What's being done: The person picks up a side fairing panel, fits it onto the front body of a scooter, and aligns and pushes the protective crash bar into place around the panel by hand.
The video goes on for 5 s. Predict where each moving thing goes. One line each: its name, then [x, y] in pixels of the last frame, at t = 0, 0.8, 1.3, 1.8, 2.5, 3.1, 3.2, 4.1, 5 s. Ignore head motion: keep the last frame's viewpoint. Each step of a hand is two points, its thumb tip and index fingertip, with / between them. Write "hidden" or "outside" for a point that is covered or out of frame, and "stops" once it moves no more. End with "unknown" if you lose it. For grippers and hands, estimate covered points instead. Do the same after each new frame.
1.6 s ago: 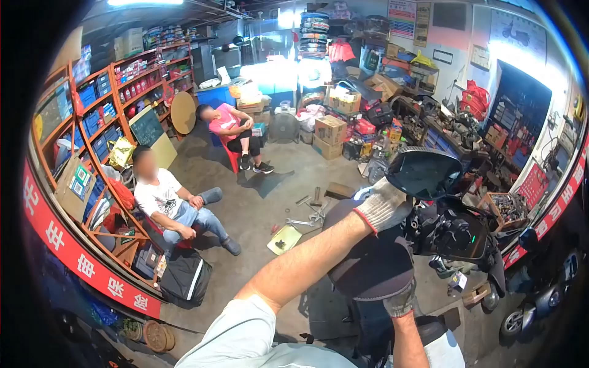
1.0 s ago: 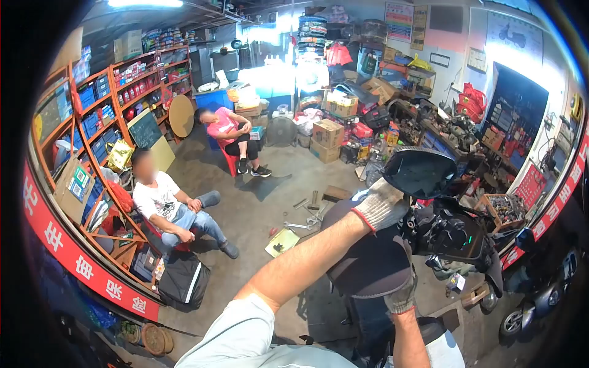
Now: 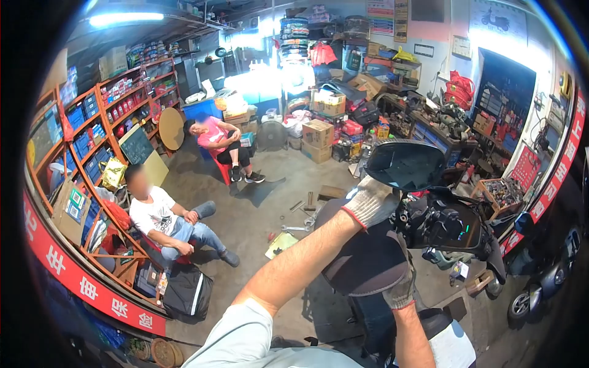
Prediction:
dark electric scooter: [410, 267] [427, 284] [421, 288] [422, 273] [410, 275] [409, 275] [409, 275] [411, 281] [380, 253]
left hand: [394, 194]/[396, 184] [384, 190]/[383, 188] [354, 175]/[358, 160] [394, 198]/[393, 197] [388, 202]/[390, 190] [390, 201]/[393, 192] [393, 201]/[396, 192] [400, 203]/[404, 190] [403, 193]/[399, 180]
right hand: [379, 265]/[399, 235] [394, 276]/[401, 261] [466, 267]/[463, 268] [481, 255]/[481, 257] [482, 255]/[480, 260] [483, 255]/[481, 260] [483, 255]/[482, 259] [485, 249]/[486, 253] [481, 247]/[484, 252]

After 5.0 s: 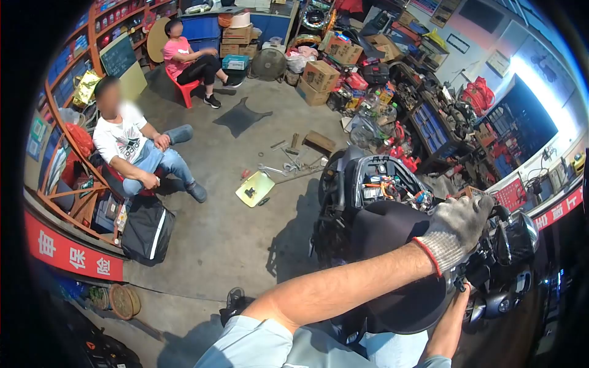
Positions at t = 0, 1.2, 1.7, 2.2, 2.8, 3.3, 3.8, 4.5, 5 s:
dark electric scooter: [391, 244] [393, 243] [389, 241] [390, 243] [395, 269] [389, 284] [386, 265] [377, 261] [377, 261]
left hand: [477, 218]/[478, 203] [477, 216]/[478, 204] [477, 218]/[479, 202] [478, 221]/[478, 205] [457, 249]/[470, 240] [445, 333]/[454, 323] [428, 336]/[439, 330] [342, 290]/[344, 288] [194, 252]/[194, 252]
right hand: [474, 263]/[472, 267] [473, 266]/[472, 270] [472, 264]/[471, 268] [474, 263]/[473, 267] [451, 277]/[450, 275] [353, 326]/[352, 322] [346, 338]/[347, 332] [332, 333]/[330, 334] [302, 271]/[302, 273]

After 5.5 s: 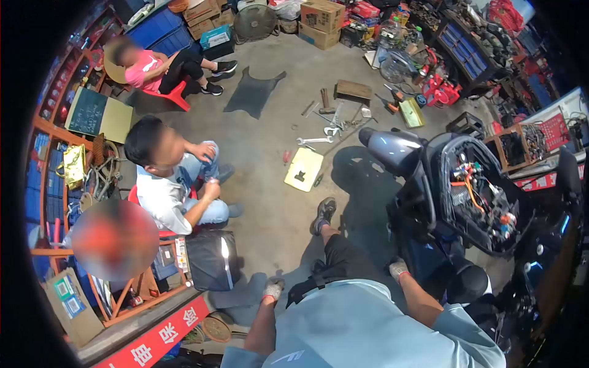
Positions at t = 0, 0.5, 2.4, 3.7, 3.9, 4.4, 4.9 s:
silver side fairing panel: [398, 63] [398, 63] [398, 63] [398, 63] [399, 63] [403, 55] [399, 31]
left hand: [283, 280]/[283, 283] [267, 182]/[267, 185] [271, 65]/[267, 67] [320, 3]/[317, 5] outside/[325, 3] outside/[326, 2] [362, 2]/[360, 4]
right hand: [387, 264]/[387, 263] [365, 175]/[361, 176] [344, 164]/[342, 166] [385, 59]/[384, 61] [394, 63]/[394, 68] [400, 54]/[399, 56] [395, 32]/[395, 33]

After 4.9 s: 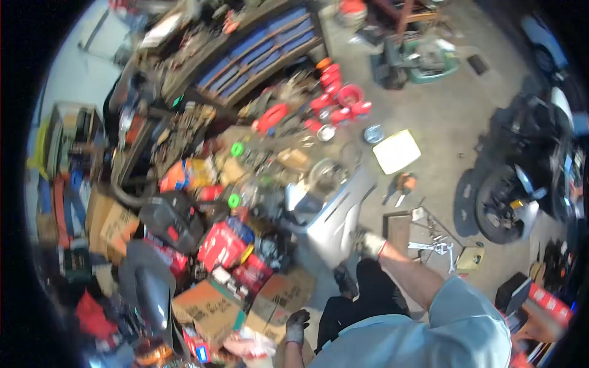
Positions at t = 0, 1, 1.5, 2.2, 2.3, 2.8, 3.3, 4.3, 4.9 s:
silver side fairing panel: [335, 221] [429, 347] [476, 344] [467, 348] [466, 356] [460, 353] [465, 355] [475, 348] [480, 332]
left hand: [303, 314]/[304, 311] [386, 345]/[385, 336] [448, 344]/[447, 341] [446, 333]/[451, 327] [449, 341]/[454, 336] [435, 336]/[441, 333] [432, 337]/[436, 330] [383, 331]/[380, 326] [360, 295]/[359, 292]
right hand: [352, 234]/[349, 232] [415, 354]/[423, 339] [471, 350]/[471, 341] [470, 346]/[471, 337] [470, 349]/[472, 340] [461, 352]/[465, 338] [462, 362]/[472, 347] [469, 346]/[478, 337] [471, 331]/[480, 322]

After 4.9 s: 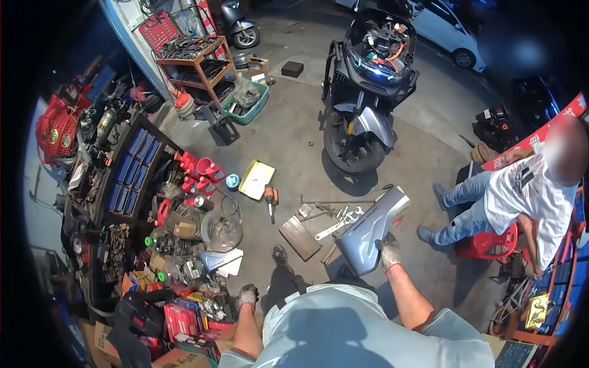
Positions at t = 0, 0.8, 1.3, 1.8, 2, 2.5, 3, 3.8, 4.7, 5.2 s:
silver side fairing panel: [371, 233] [357, 212] [334, 136] [335, 105] [333, 106] [322, 95] [307, 87] [313, 102] [333, 105] [332, 91]
left hand: [254, 285]/[254, 284] [226, 253]/[228, 254] [236, 168]/[236, 170] [240, 105]/[241, 106] [246, 95]/[245, 96] [271, 76]/[272, 77] [303, 58]/[306, 61] [329, 57]/[332, 57] stops
right hand: [376, 242]/[382, 229] [358, 225]/[372, 215] [339, 150]/[345, 140] [338, 109]/[343, 103] [335, 113]/[342, 110] [313, 100]/[318, 98] [291, 89]/[296, 89] [297, 105]/[308, 106] [316, 106]/[328, 111] [317, 94]/[330, 101]

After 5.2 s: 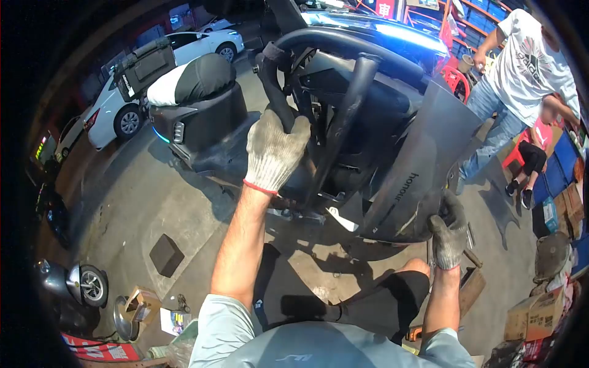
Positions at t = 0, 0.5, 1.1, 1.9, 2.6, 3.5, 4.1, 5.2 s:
silver side fairing panel: [419, 175] [409, 164] [399, 168] [404, 171] [426, 224] [395, 240] [377, 261] [411, 246]
left hand: [304, 119]/[282, 129] [306, 122]/[285, 128] [308, 120]/[289, 124] [307, 121]/[283, 129] [338, 246]/[332, 228] [341, 244]/[348, 235] [338, 245]/[344, 238] [306, 162]/[292, 150]
right hand: [432, 218]/[441, 191] [419, 206]/[428, 184] [413, 208]/[418, 188] [414, 211]/[421, 189] [438, 239]/[443, 222] [419, 255]/[420, 244] [453, 256]/[450, 249] [433, 258]/[432, 254]

